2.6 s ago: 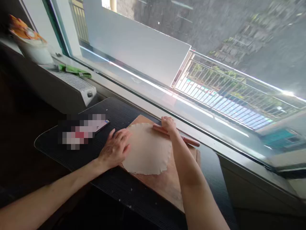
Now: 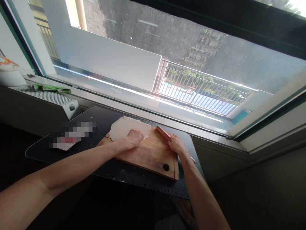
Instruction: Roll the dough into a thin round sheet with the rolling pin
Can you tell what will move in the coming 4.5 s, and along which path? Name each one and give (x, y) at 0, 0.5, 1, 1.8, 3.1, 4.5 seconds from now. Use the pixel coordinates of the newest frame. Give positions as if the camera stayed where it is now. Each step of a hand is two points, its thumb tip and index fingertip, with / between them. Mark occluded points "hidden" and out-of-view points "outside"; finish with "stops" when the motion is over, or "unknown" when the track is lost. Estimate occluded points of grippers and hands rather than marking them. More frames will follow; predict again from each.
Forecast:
flat round dough sheet: (129, 130) (133, 144) (136, 147) stops
wooden rolling pin: (175, 144) (174, 143) (171, 148) (170, 143) (170, 142) (163, 136)
left hand: (140, 139)/(142, 139) (133, 165)/(133, 167) (130, 144)/(130, 142) (127, 142)/(129, 140) stops
right hand: (170, 140)/(169, 137) (169, 141)/(168, 138) (158, 142)/(159, 137) (153, 129)/(153, 129) (155, 124)/(156, 124) (150, 122)/(151, 124)

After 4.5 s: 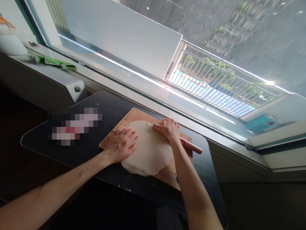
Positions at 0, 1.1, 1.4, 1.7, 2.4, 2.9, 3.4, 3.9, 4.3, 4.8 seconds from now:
wooden rolling pin: (177, 139) (173, 134) (169, 140) (169, 136) (168, 139) (170, 134) (179, 151) (178, 156) (179, 151) (178, 152)
right hand: (163, 119)/(163, 121) (162, 120)/(161, 127) (151, 119)/(151, 122) (151, 114)/(152, 115) (144, 118)/(147, 117) (157, 120)/(157, 124) (167, 139)/(165, 140) (162, 139)/(166, 133) (167, 132)/(168, 130) (166, 133)/(167, 131)

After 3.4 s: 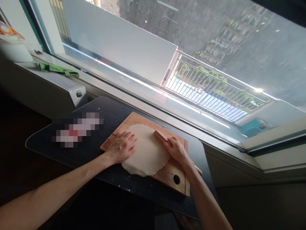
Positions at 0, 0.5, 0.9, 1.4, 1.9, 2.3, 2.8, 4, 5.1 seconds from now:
flat round dough sheet: (145, 150) (143, 150) (144, 150) (144, 150) (143, 150) (141, 150) (141, 150) (140, 141) (137, 144)
wooden rolling pin: (177, 152) (176, 157) (177, 153) (176, 153) (180, 145) (184, 146) (184, 147) (181, 144) (177, 161)
left hand: (135, 144)/(138, 141) (135, 144)/(138, 141) (136, 144)/(138, 141) (136, 144)/(138, 141) (150, 130)/(150, 131) (155, 135)/(154, 132) (153, 133)/(153, 130) (124, 133)/(124, 127) (133, 143)/(136, 139)
right hand: (165, 141)/(164, 142) (161, 140)/(164, 135) (165, 134)/(166, 133) (164, 135)/(166, 133) (172, 132)/(170, 133) (178, 143)/(174, 139) (179, 144)/(175, 136) (178, 143)/(176, 136) (166, 134)/(167, 134)

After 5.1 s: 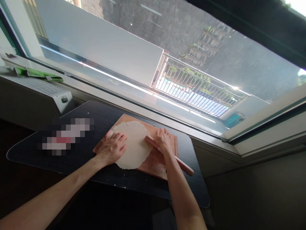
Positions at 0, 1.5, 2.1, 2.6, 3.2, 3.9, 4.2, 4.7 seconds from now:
wooden rolling pin: (169, 155) (166, 158) (169, 150) (157, 152) (162, 146) (157, 149) stops
right hand: (157, 132)/(158, 132) (147, 136)/(151, 131) (155, 137)/(158, 141) (139, 130)/(142, 125) (148, 124)/(148, 127) (141, 127)/(144, 123) stops

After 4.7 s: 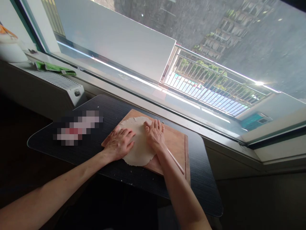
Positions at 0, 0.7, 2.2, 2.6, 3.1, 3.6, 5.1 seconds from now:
flat round dough sheet: (138, 141) (137, 141) (138, 129) (137, 133) (137, 134) (135, 137) (138, 129)
wooden rolling pin: (164, 148) (171, 143) (169, 140) (171, 143) (176, 144) (181, 146) (173, 146)
left hand: (133, 140)/(136, 135) (144, 122)/(143, 118) (131, 122)/(128, 121) (124, 120)/(120, 123) (131, 120)/(132, 117) (143, 119)/(141, 117) (133, 146)/(139, 145)
right hand: (149, 124)/(152, 120) (169, 143)/(170, 144) (165, 143)/(166, 140) (166, 147)/(167, 145) (170, 147)/(171, 146) (176, 148)/(177, 148) (158, 130)/(161, 126)

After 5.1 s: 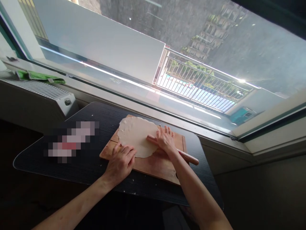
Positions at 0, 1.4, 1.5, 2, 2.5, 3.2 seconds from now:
wooden rolling pin: (172, 149) (172, 146) (173, 145) (172, 145) (172, 142) (190, 148)
left hand: (134, 154)/(139, 152) (134, 155)/(140, 152) (134, 155)/(140, 153) (134, 155)/(140, 152) (135, 155)/(140, 151) (157, 145)/(155, 135)
right hand: (157, 135)/(159, 130) (161, 130)/(163, 126) (163, 127)/(165, 124) (161, 128)/(164, 124) (168, 124)/(169, 121) (188, 150)/(186, 151)

